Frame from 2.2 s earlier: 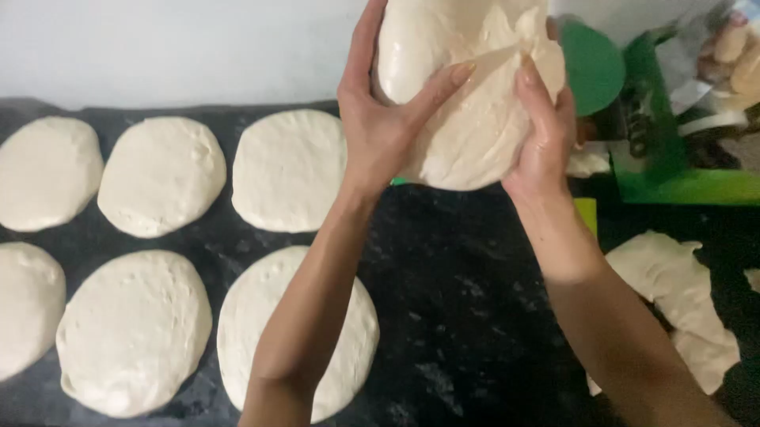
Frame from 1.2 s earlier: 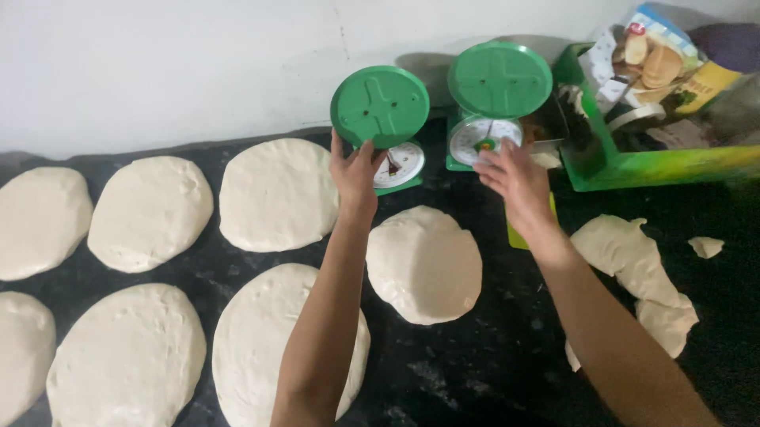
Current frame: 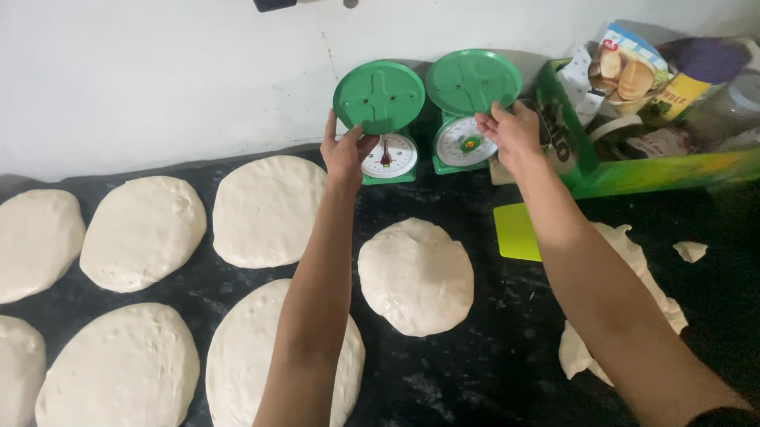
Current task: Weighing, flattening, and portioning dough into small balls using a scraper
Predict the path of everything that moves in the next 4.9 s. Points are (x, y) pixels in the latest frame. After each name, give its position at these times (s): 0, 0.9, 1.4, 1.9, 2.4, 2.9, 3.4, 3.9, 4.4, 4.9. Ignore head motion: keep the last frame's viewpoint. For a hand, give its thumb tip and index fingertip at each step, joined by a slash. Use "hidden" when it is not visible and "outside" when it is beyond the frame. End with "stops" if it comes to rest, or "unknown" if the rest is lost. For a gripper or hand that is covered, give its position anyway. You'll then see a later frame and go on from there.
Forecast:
left hand: (357, 127)/(331, 112) (387, 225)/(389, 245) (379, 266)/(367, 290) (387, 251)/(368, 246) (410, 250)/(405, 264) (389, 251)/(392, 269) (381, 262)/(339, 234) (444, 246)/(426, 215) (462, 269)/(435, 232) (437, 266)/(406, 238)
right hand: (494, 103)/(499, 101) (432, 214)/(437, 242) (396, 234)/(412, 218) (447, 247)/(463, 248) (416, 248)/(437, 254) (417, 248)/(429, 249) (456, 242)/(467, 223) (422, 250)/(415, 218) (429, 278)/(415, 236) (434, 276)/(415, 228)

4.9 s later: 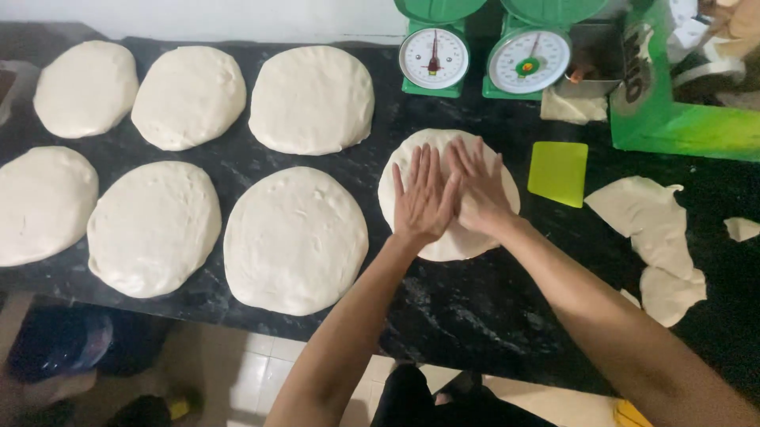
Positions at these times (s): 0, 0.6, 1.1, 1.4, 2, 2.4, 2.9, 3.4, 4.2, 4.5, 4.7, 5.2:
large round of dough: (449, 195) (441, 185) (437, 186) (439, 189) (441, 178) (448, 178) (456, 183) (449, 180) (439, 172) stops
left hand: (460, 181)/(437, 150) (416, 164)/(408, 143) (427, 144)/(437, 115) (458, 137)/(433, 105) (498, 132)/(477, 101) (528, 184)/(491, 143) (508, 223)/(477, 184) (415, 199)/(397, 174) (429, 131)/(408, 112) (414, 128)/(397, 109) (449, 122)/(431, 102) (467, 130)/(452, 110)
right hand: (455, 200)/(449, 146) (415, 165)/(402, 133) (434, 158)/(418, 128) (436, 157)/(428, 120) (469, 147)/(463, 113) (484, 183)/(476, 147) (483, 213)/(487, 172) (409, 179)/(405, 148) (416, 157)/(405, 117) (420, 151)/(399, 106) (439, 143)/(428, 105) (458, 149)/(452, 108)

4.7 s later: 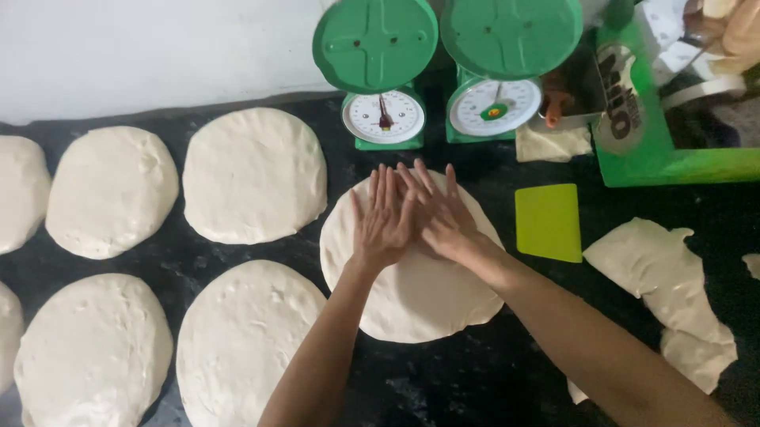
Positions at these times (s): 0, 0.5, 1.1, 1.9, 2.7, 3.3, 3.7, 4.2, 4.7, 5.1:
large round of dough: (412, 256) (414, 251) (417, 256) (426, 259) (428, 254) (428, 261) (427, 256) (419, 253) stops
lime green dough scraper: (547, 222) (547, 222) (547, 222) (547, 222) (547, 222) (547, 222) (547, 222) (547, 222) (548, 221) (528, 235)
left hand: (419, 200)/(395, 172) (441, 205)/(421, 176) (471, 249)/(429, 214) (415, 316)/(389, 278) (375, 214)/(365, 180) (426, 217)/(417, 178) (421, 212)/(422, 178) (418, 269)/(425, 232) (454, 330)/(448, 287) (619, 405)/(618, 363)
right hand: (412, 220)/(392, 178) (435, 222)/(420, 178) (445, 243)/(441, 200) (435, 315)/(436, 270) (381, 237)/(386, 201) (431, 224)/(423, 177) (429, 233)/(441, 196) (429, 257)/(436, 220) (518, 241)/(586, 213) (534, 281)/(526, 226)

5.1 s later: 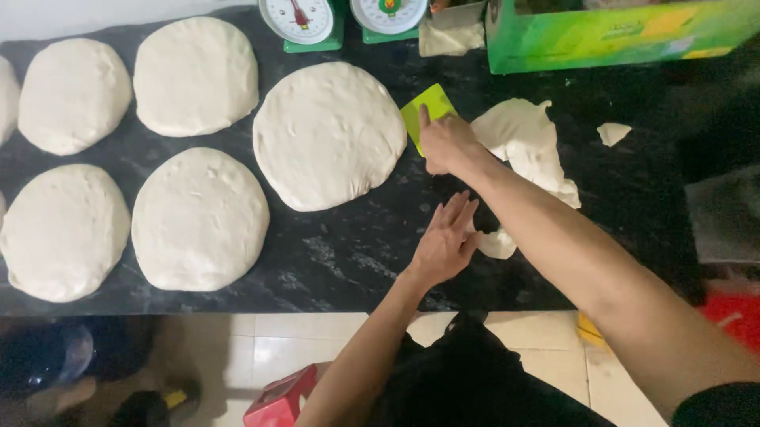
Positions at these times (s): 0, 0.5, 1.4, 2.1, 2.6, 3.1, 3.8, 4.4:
lime green dough scraper: (429, 116) (435, 111) (496, 237) (538, 214) (521, 215) (497, 223) (547, 207) (540, 211)
small piece of dough: (470, 232) (470, 232) (465, 218) (427, 223) (460, 216) (464, 223) hidden hidden
left hand: (479, 234)/(479, 200) (443, 228)/(450, 198) (473, 244)/(483, 221) (444, 227)/(426, 213) (472, 234)/(474, 200) (477, 229)/(475, 210) (466, 222)/(459, 224) (448, 169)/(437, 175)
right hand: (433, 156)/(426, 107) (428, 151)/(419, 98) (487, 234)/(507, 236) (528, 207)/(542, 220) (518, 212)/(533, 225) (496, 221)/(515, 233) (546, 207)/(565, 205) (536, 209)/(554, 219)

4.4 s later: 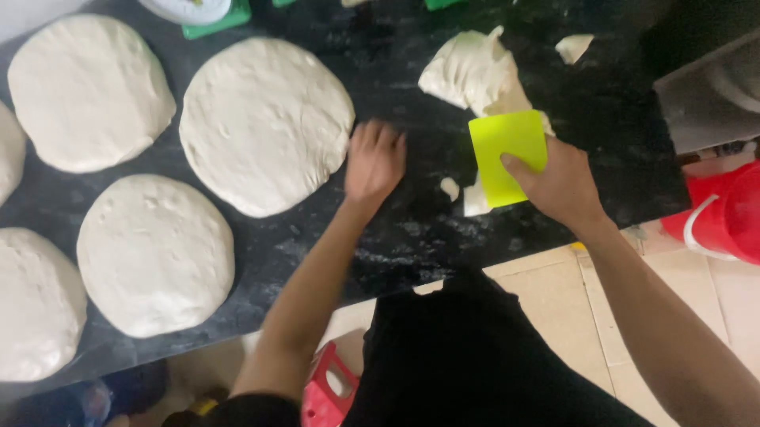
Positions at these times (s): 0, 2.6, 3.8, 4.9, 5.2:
lime green dough scraper: (509, 158) (482, 161) (395, 228) (535, 158) (530, 186)
small piece of dough: hidden outside (375, 238) (283, 243) (278, 244)
small piece of dough: (475, 199) (475, 199) (475, 199) (475, 199) (488, 185)
left hand: (403, 134)/(393, 143) outside (385, 241)/(374, 226) (306, 248)/(274, 229) (500, 212)/(500, 192)
right hand: (505, 157)/(525, 163) (477, 164)/(497, 171) (398, 231)/(409, 214) (526, 160)/(543, 155) (520, 187)/(547, 187)

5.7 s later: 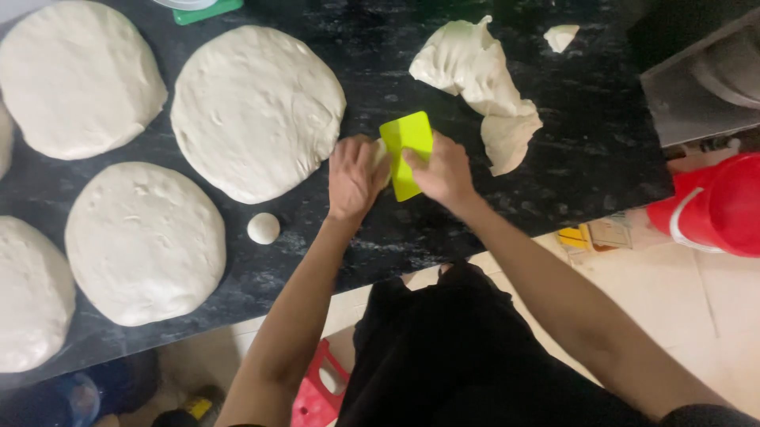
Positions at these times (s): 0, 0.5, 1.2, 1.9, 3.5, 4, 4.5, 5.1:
lime green dough scraper: (408, 154) (469, 159) (510, 143) (499, 142) (478, 125) (476, 134) (489, 133) (497, 119)
small piece of dough: (380, 154) (401, 202) (411, 170) hidden outside hidden hidden (257, 284)
left hand: (389, 160)/(377, 150) (423, 193)/(400, 168) (473, 157)/(454, 154) (438, 111)/(434, 121) outside unknown
right hand: (405, 151)/(421, 146) (456, 153)/(478, 160) (501, 136)/(524, 149) (491, 133)/(511, 146) (473, 120)/(485, 132) (469, 126)/(489, 133) (486, 131)/(500, 139) (486, 122)/(499, 110)

